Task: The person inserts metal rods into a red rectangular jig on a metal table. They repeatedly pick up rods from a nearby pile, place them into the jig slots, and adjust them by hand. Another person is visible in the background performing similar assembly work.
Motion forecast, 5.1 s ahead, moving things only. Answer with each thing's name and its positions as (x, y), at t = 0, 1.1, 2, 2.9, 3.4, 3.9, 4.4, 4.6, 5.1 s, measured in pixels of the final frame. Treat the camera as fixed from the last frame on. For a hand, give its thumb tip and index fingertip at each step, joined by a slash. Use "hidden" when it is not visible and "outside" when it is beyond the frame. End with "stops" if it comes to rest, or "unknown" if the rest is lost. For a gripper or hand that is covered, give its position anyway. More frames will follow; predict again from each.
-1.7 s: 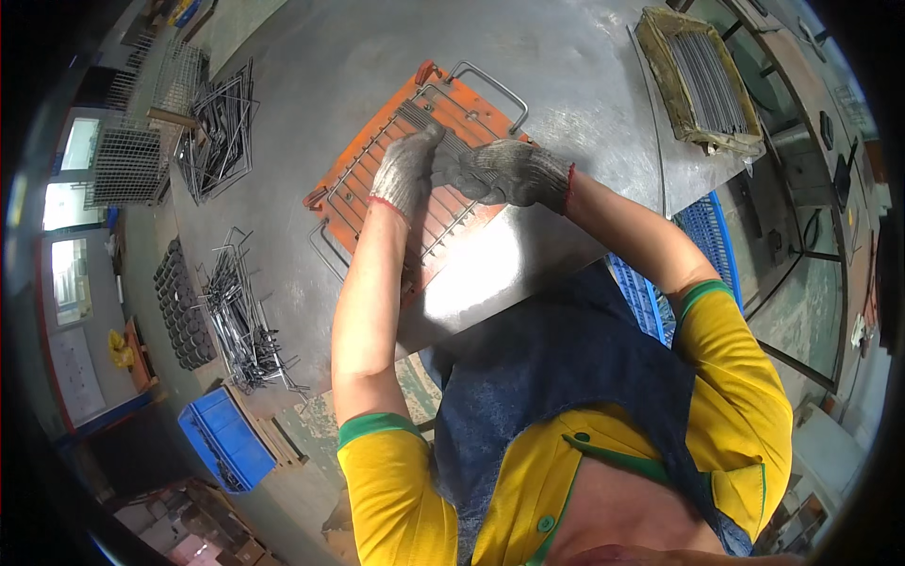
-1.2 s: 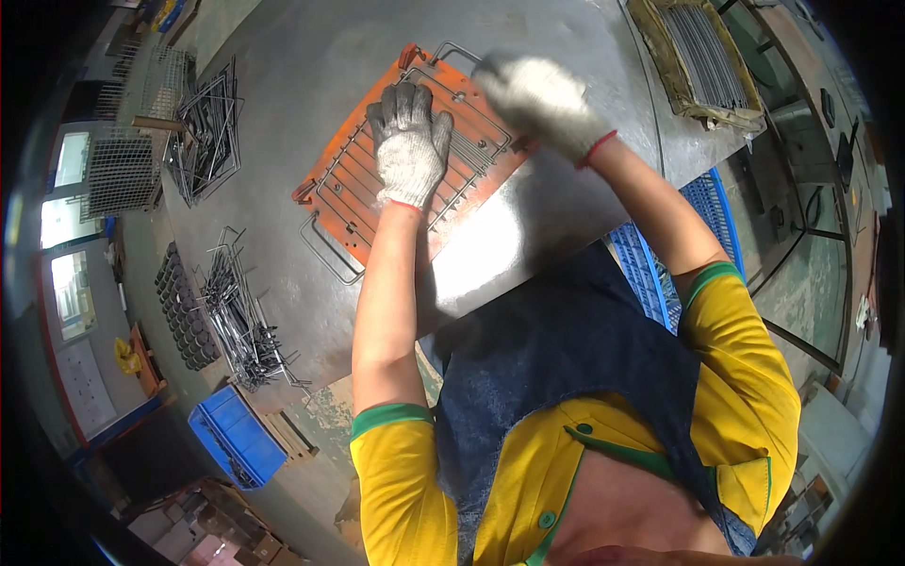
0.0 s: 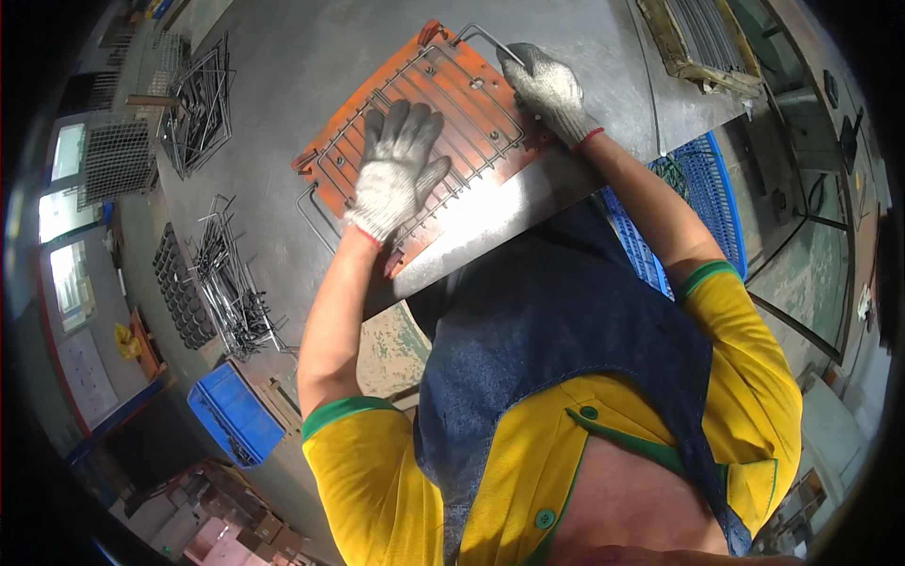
bent metal wire: hidden hidden (259, 320) (292, 249) (279, 262) (269, 193) (451, 96) (461, 92) (465, 93)
left hand: (444, 162)/(439, 117) (399, 191)/(376, 152) (262, 337)/(274, 349) (295, 268)/(284, 277) (280, 263)/(284, 269) (278, 194)/(290, 175) (469, 103)/(480, 108) (473, 94)/(462, 97) (489, 102)/(468, 81)
right hand: (505, 65)/(509, 53) (514, 57)/(516, 53) (526, 54)/(530, 45) (520, 51)/(526, 48) (527, 48)/(525, 42) (522, 77)/(510, 65) (509, 146)/(504, 140) (510, 131)/(507, 131) (518, 145)/(522, 121)

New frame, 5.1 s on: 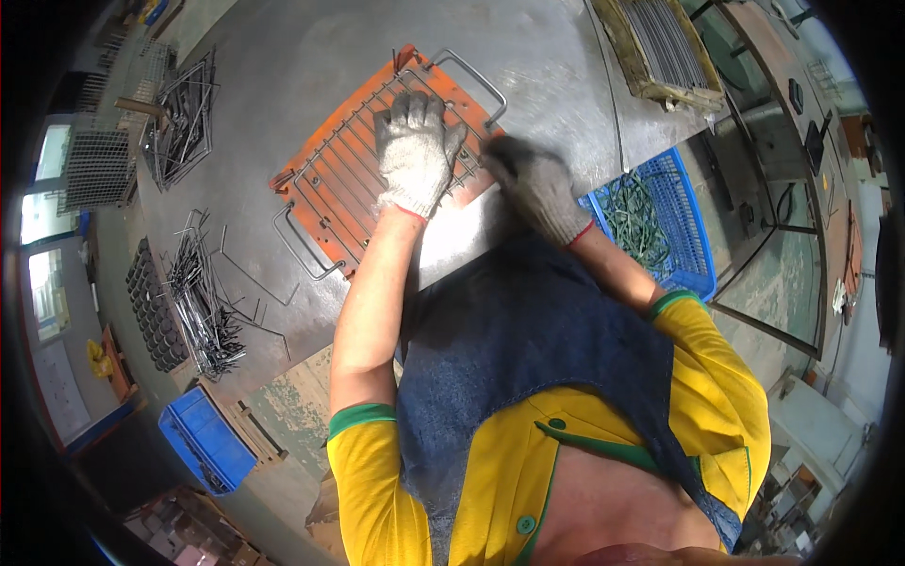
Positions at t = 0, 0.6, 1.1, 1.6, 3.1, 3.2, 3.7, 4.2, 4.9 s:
bent metal wire: (252, 277) (252, 277) (252, 277) (252, 277) (333, 213) (329, 190) (328, 198) (330, 210) hidden
left hand: (459, 125)/(439, 105) (457, 114)/(432, 97) (455, 112)/(432, 92) (263, 221)/(262, 221) (343, 232)/(354, 223) (347, 219)/(348, 210) (341, 211)/(332, 191) (346, 212)/(334, 196) (305, 183)/(283, 167)
right hand: (485, 166)/(489, 143) (496, 144)/(495, 124) (488, 142)/(488, 120) (518, 141)/(505, 134) (394, 277)/(368, 260) (391, 265)/(367, 252) (363, 279)/(361, 254) (363, 282)/(375, 257) (373, 269)/(364, 258)

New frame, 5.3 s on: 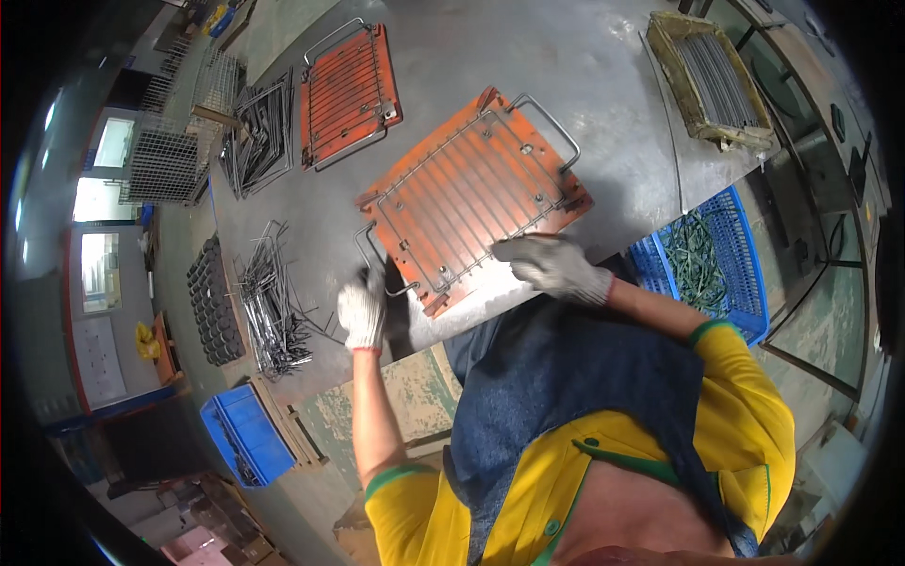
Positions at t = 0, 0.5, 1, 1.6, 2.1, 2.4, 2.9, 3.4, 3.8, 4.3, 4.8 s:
orange-red jig with wire rack frame: (472, 198) (504, 102) outside outside outside outside hidden hidden hidden hidden hidden
orange-red jig with wire rack frame: (348, 96) (348, 96) (344, 92) (436, 182) (436, 207) (439, 202) (459, 192) (464, 185) stops
bundle of straight metal rods: hidden hidden hidden hidden (709, 75) (704, 61) (728, 53) (735, 55) (729, 44) (619, 111) (513, 248)
left hand: (379, 262)/(363, 267) (492, 170)/(518, 180) (373, 133)/(374, 126) (378, 274)/(400, 277) (365, 279)/(388, 280) (354, 261)/(373, 262) (369, 252)/(384, 252) (362, 242)/(374, 242) (370, 235)/(348, 230) (436, 206)/(414, 181) (525, 261)/(524, 236)
right hand: (514, 267)/(498, 251) (565, 256)/(553, 236) (558, 261)/(560, 241) (697, 73)/(698, 72) (687, 76)/(687, 76) (703, 81)/(705, 87) (716, 51)/(712, 63) (724, 60)/(726, 70) (719, 45)/(730, 48) (604, 155)/(592, 148) (520, 267)/(510, 261)

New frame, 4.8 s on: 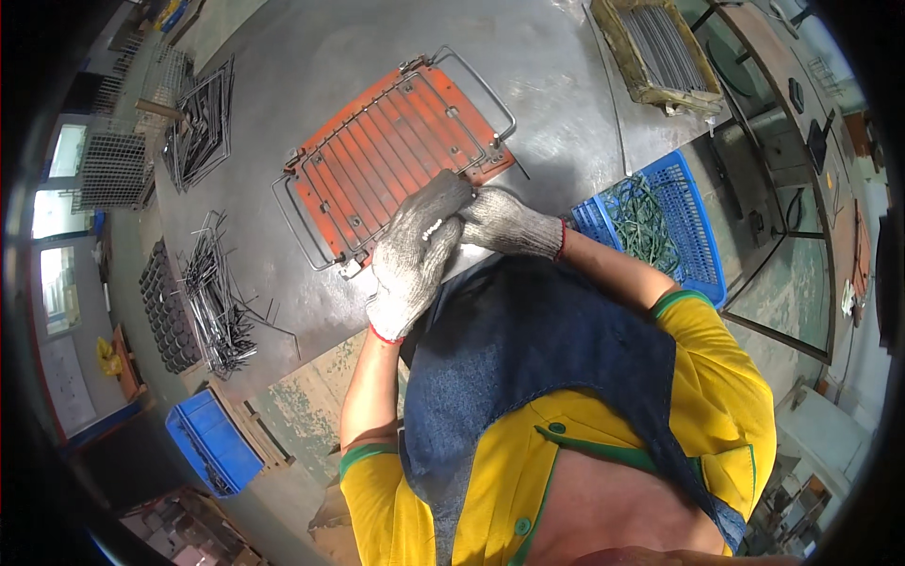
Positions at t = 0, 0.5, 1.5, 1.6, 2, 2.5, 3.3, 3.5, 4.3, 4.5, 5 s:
bundle of straight metal rods: (445, 215) (414, 211) (418, 190) (407, 164) (419, 125) (426, 139) (400, 162) (394, 159) (395, 162) hidden hidden
single straight metal rod: (518, 163) (518, 163) (518, 163) (518, 163) hidden hidden hidden hidden hidden hidden (534, 144)
left hand: (456, 226)/(454, 199) (427, 211)/(427, 179) (442, 190)/(448, 186) (421, 157)/(439, 160) (407, 113)/(426, 120) (418, 115)/(409, 103) (395, 159)/(390, 127) (426, 156)/(416, 119) (379, 199)/(361, 163) (377, 203)/(358, 173) (375, 198)/(359, 175)
right hand: (455, 236)/(444, 230) (426, 236)/(419, 220) (451, 233)/(443, 221) (441, 214)/(431, 215) (442, 151)/(425, 155) (430, 174)/(431, 169) (492, 115)/(484, 92) (483, 104)/(482, 88) (494, 93)/(488, 85) (526, 121)/(526, 102) (563, 165)/(564, 151)

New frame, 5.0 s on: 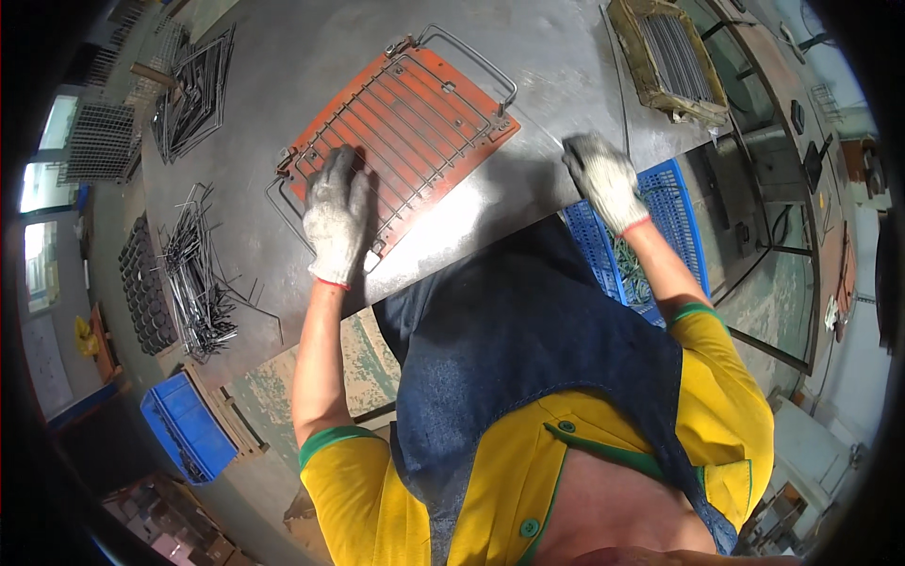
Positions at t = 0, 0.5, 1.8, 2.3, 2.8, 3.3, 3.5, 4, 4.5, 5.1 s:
single straight metal rod: (546, 136) (548, 164) (348, 212) hidden hidden hidden hidden hidden hidden hidden
bent metal wire: (254, 307) (254, 307) (254, 307) (254, 307) (253, 310) (287, 329) (280, 322) (386, 150) (384, 127) (441, 92)
left hand: (376, 177)/(361, 153) (574, 211)/(577, 173) (353, 174)/(333, 158) (268, 206)/(252, 206) (279, 310)/(279, 322) (304, 327)/(306, 323) (311, 317)/(314, 303) (464, 185)/(469, 175) (460, 141)/(479, 147) (469, 102)/(461, 112)
right hand: (567, 160)/(569, 147) (582, 210)/(585, 199) (381, 210)/(381, 195) (499, 67)/(502, 48) (521, 97)/(520, 84) (527, 108)/(529, 100) (535, 90)/(534, 79) (507, 186)/(487, 197) (504, 152)/(484, 160) (498, 130)/(491, 133)

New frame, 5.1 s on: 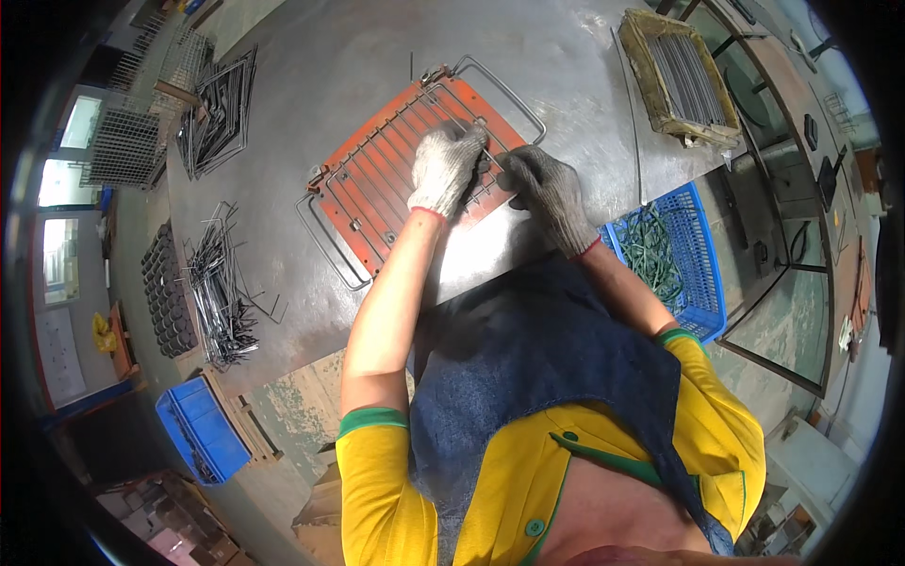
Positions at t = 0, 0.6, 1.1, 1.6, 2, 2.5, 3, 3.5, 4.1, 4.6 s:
bent metal wire: (455, 125) (465, 122) (474, 127) hidden hidden hidden hidden hidden hidden hidden
bent metal wire: hidden hidden hidden hidden (231, 255) (239, 258) (275, 259) (351, 211) (351, 213) (351, 221)
left hand: (482, 134)/(476, 143) (485, 130)/(466, 115) (494, 129)/(464, 105) (244, 222)/(233, 219) (239, 272)/(239, 272) (246, 281)/(247, 280) (269, 265)/(275, 262) (362, 203)/(369, 204) (372, 206)/(359, 192) (371, 213)/(359, 199)
right hand: (510, 161)/(505, 164) (524, 147)/(540, 117) (534, 126)/(529, 106) (546, 134)/(539, 120) (549, 134)/(542, 120) (544, 137)/(537, 124) (594, 98)/(588, 77) (411, 256)/(396, 234) (402, 270)/(400, 259) (390, 284)/(395, 262)

